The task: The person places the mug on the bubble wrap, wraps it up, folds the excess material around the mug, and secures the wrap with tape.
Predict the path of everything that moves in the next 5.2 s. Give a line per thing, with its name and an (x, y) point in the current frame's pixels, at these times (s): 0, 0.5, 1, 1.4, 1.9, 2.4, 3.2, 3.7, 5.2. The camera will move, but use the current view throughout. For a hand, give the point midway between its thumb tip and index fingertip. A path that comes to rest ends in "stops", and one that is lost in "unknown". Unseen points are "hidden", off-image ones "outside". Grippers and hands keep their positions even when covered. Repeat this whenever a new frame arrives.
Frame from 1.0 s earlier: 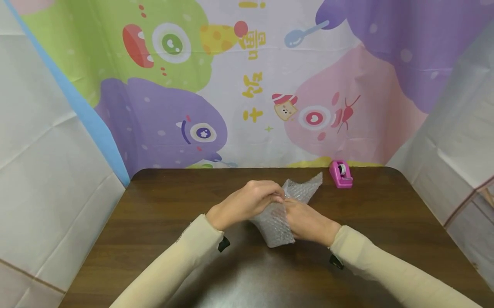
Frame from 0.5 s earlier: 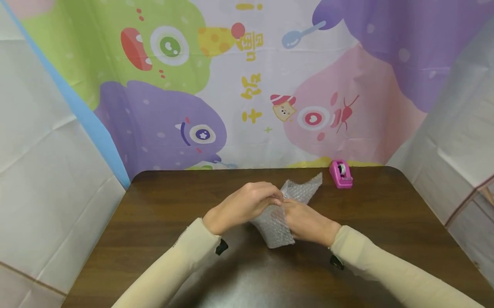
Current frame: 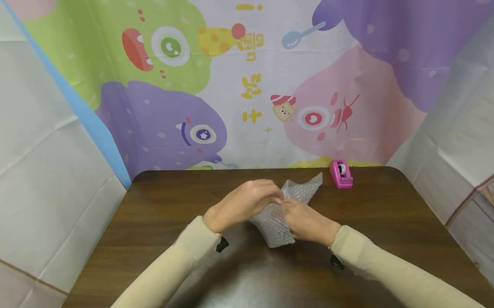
left hand: (278, 198) (277, 196) (279, 203) (276, 210) (265, 204) (263, 212) (264, 217) (268, 217) (269, 214)
right hand: (274, 213) (284, 217) (277, 212) (274, 215) (272, 214) (275, 214) (283, 201) stops

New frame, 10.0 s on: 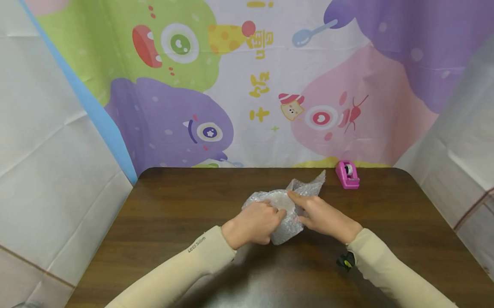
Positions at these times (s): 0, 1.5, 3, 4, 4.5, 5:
right hand: (288, 202) (289, 201) (296, 185) (314, 173) (316, 169) (315, 168)

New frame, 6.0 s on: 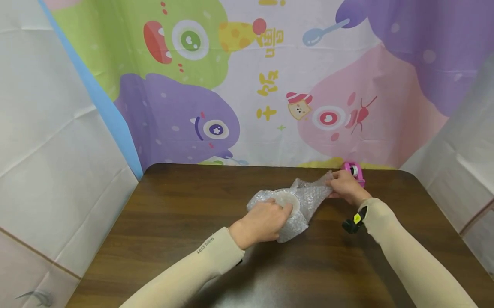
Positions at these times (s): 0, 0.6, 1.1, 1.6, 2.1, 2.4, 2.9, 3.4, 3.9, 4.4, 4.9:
right hand: (317, 180) (314, 176) (315, 175) (314, 176) (313, 176) (312, 176) (310, 176) (310, 176) (309, 177) (308, 179) (302, 181)

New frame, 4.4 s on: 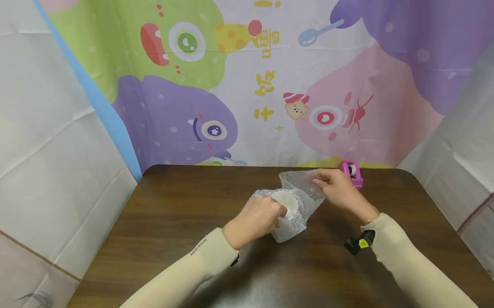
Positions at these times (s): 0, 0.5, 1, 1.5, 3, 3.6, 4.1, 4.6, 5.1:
right hand: (305, 179) (300, 180) (298, 182) (294, 184) (288, 187) (283, 196) (285, 202) (286, 201) (289, 198)

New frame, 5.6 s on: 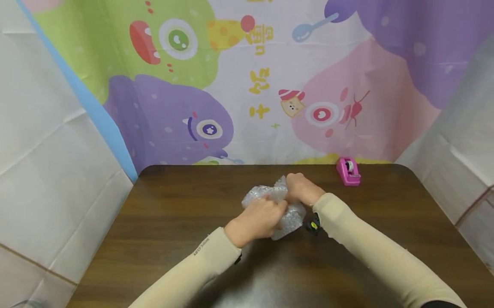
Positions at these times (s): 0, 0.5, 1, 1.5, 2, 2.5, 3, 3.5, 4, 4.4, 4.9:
right hand: (285, 193) (281, 197) (283, 194) (282, 195) (283, 197) (282, 192) (285, 195) (286, 196) (299, 190) (311, 185) (322, 178)

